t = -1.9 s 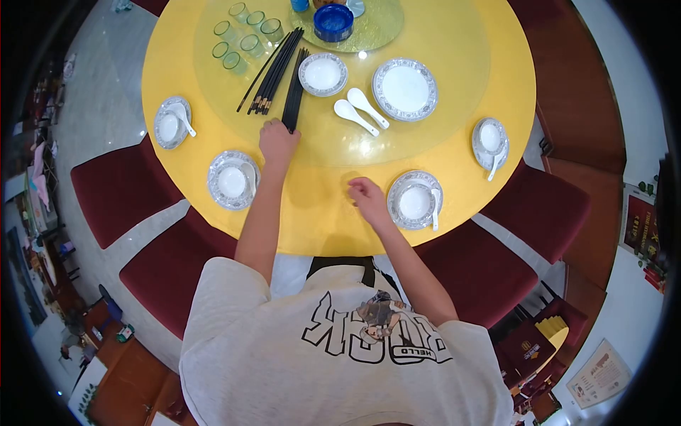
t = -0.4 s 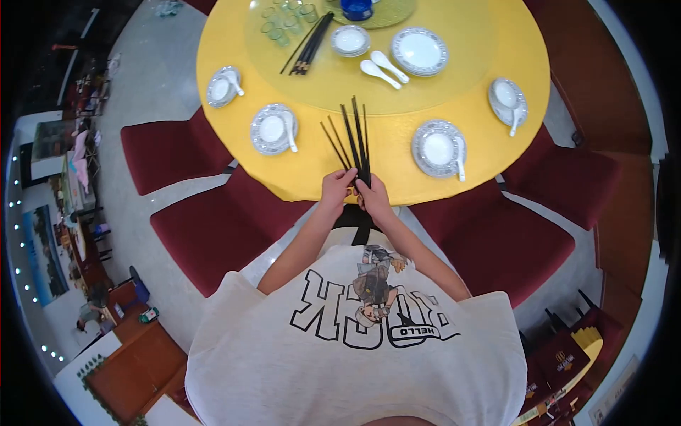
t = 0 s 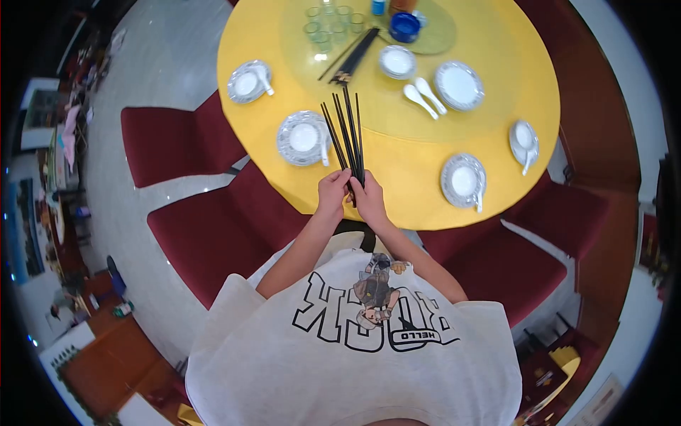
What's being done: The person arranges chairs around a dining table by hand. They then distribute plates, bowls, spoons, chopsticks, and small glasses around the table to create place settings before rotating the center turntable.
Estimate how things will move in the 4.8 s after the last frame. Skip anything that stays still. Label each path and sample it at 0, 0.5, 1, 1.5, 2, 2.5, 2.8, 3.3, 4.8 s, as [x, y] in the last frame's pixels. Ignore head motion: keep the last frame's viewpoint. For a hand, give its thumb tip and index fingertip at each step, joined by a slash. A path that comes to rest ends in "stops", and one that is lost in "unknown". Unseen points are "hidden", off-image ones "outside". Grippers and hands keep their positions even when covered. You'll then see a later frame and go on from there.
handful of black chopsticks: [350, 147] [356, 130] [356, 125] [348, 134] [311, 147] [315, 146] [345, 148] [373, 154] [453, 255]
pair of black chopsticks: hidden [228, 106] [241, 86] [240, 85] stops
pair of black chopsticks: hidden hidden hidden hidden hidden [299, 160] [285, 156] [291, 151] [296, 143]
left hand: [347, 172]/[353, 178] [230, 115]/[236, 116] [238, 103]/[234, 108] [231, 109]/[223, 106] [309, 169]/[318, 172] [302, 166]/[308, 171] [289, 164]/[292, 171] [291, 160]/[286, 166] [441, 196]/[437, 197]
right hand: [352, 179]/[351, 181] [350, 163]/[350, 164] [347, 157]/[346, 158] [340, 164]/[339, 164] [315, 179]/[313, 181] [321, 177]/[320, 182] [346, 180]/[343, 185] [367, 185]/[362, 189] [430, 266]/[426, 261]

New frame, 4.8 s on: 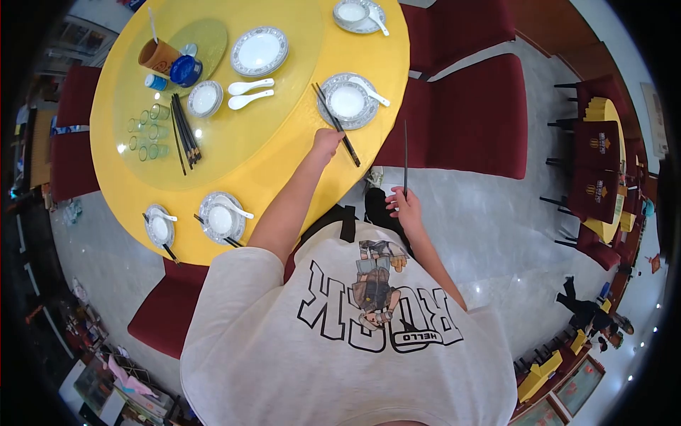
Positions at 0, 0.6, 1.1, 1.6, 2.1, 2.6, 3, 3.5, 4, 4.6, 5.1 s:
handful of black chopsticks: [405, 162] [396, 153] [328, 117] [328, 110] [327, 112] [325, 106] [338, 112] [338, 103] [337, 106] [351, 99] [312, 140]
pair of black chopsticks: [336, 125] [332, 124] [315, 132] [313, 126] [321, 118] [319, 112] [331, 116] [329, 113] [329, 116] [325, 110] [325, 110]
left hand: [344, 133]/[342, 139] [333, 125]/[331, 133] [211, 159]/[211, 160] [212, 171]/[213, 172] [231, 163]/[231, 163] [319, 156]/[320, 153] [346, 143]/[349, 145] [343, 131]/[348, 135] [331, 130]/[330, 133] [250, 153]/[251, 154] [194, 150]/[192, 157]
right hand: [398, 190]/[391, 190] [389, 183]/[384, 185] [339, 157]/[344, 156] [336, 146]/[344, 147] [338, 141]/[346, 143] [340, 131]/[349, 132] [352, 137]/[360, 138] [346, 129]/[352, 131] [337, 133]/[340, 139] [354, 134]/[351, 136] [325, 177]/[325, 177]

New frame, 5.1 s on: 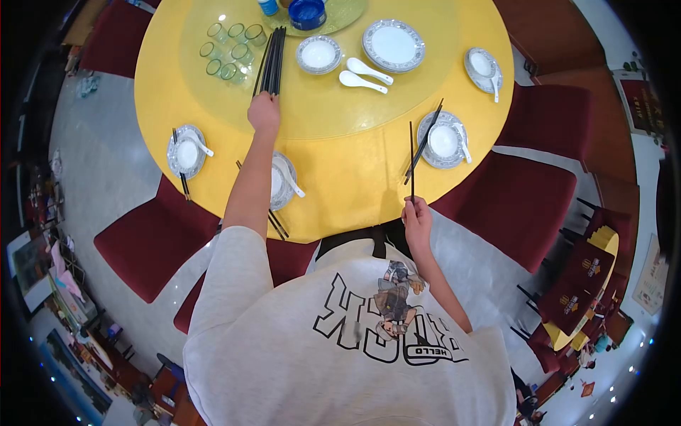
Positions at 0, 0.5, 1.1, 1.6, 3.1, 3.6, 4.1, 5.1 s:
handful of black chopsticks: [412, 164] [381, 141] hidden hidden hidden hidden hidden hidden
pair of black chopsticks: hidden [285, 117] [427, 113] [465, 72] [472, 74] stops
left hand: [275, 97]/[268, 102] [292, 152]/[293, 155] [428, 172]/[430, 176] [467, 99]/[469, 104] [466, 97]/[462, 101] [314, 158]/[316, 154] [268, 104]/[247, 103] [280, 101]/[258, 91]
right hand: [407, 203]/[405, 201] [378, 180]/[369, 181] [428, 149]/[417, 152] [468, 84]/[459, 86] [486, 118]/[485, 114] [401, 159]/[396, 155] [360, 213]/[357, 209] [343, 191]/[339, 189]

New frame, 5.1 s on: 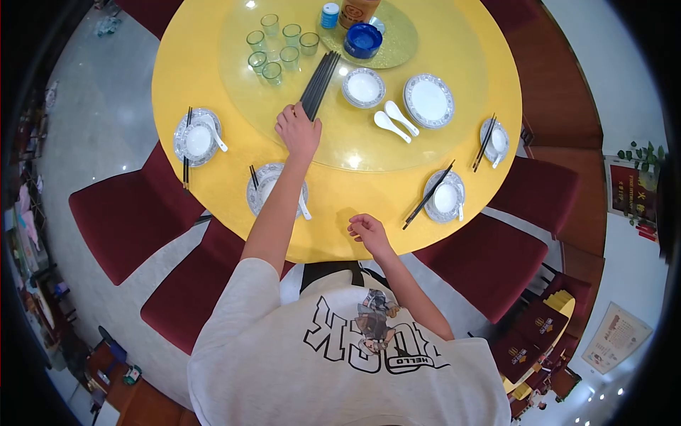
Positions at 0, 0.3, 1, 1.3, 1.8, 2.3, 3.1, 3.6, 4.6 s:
small green glass: [273, 73] [273, 73] [273, 73] [272, 74] [255, 130] [272, 198] stops
small green glass: [259, 63] [259, 63] [259, 63] [259, 63] [259, 63] [259, 63] [259, 63] [260, 63] [195, 139]
left hand: [316, 121]/[299, 104] [321, 121]/[304, 102] [303, 111]/[281, 100] [284, 80]/[260, 74] [263, 133]/[248, 123] [278, 206]/[268, 189] [268, 142]/[255, 128] [272, 68]/[248, 65] [197, 146]/[185, 132]
right hand: [353, 226]/[350, 222] [370, 227]/[366, 224] [362, 228]/[359, 225] [363, 230]/[360, 226] [361, 217]/[358, 215] [338, 227]/[333, 224] [368, 226]/[365, 224] [384, 234]/[380, 232] [277, 80]/[298, 61]

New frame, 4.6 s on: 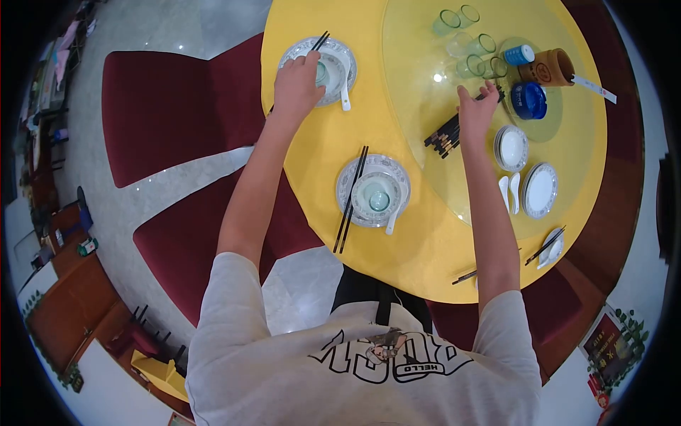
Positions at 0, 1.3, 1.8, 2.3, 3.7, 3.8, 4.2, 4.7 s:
small green glass: [470, 67] [486, 223] [503, 289] [499, 280] stops
small green glass: [493, 68] [493, 68] [493, 68] [493, 68] [505, 122] [498, 204] [507, 294] [561, 267]
left hand: [321, 85]/[317, 59] [469, 247]/[483, 212] [498, 299]/[515, 293] [496, 287]/[510, 287] [397, 240]/[397, 230] [455, 248]/[458, 227] [508, 300]/[518, 283] [558, 275]/[568, 269]
right hand: [460, 86]/[486, 83] [504, 237]/[499, 228] [473, 328]/[473, 321] [453, 338]/[455, 334] [504, 134]/[518, 124] [501, 221]/[516, 198] [506, 310]/[516, 296] [524, 300]/[526, 297]

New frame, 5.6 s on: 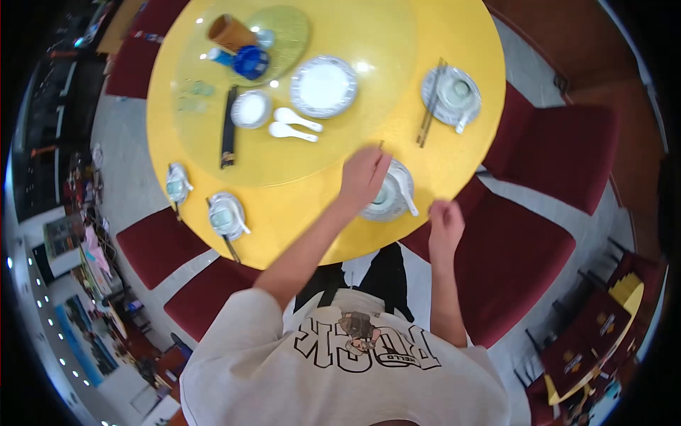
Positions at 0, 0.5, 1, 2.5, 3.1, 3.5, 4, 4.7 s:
round glass turntable: [282, 64] [282, 64] [286, 56] [282, 56] [279, 49] stops
left hand: [388, 158]/[380, 165] [242, 202]/[237, 188] [273, 203]/[260, 179] [281, 196]/[273, 173] [265, 190]/[257, 171] [243, 185]/[235, 165] [256, 191]/[249, 166] [243, 187]/[233, 165]
right hand: [434, 207]/[433, 204] [292, 247]/[292, 241] [315, 261]/[316, 255] [288, 259]/[288, 253] [281, 248]/[282, 243] [274, 242]/[274, 238] [284, 248]/[285, 242] [283, 254]/[283, 250]

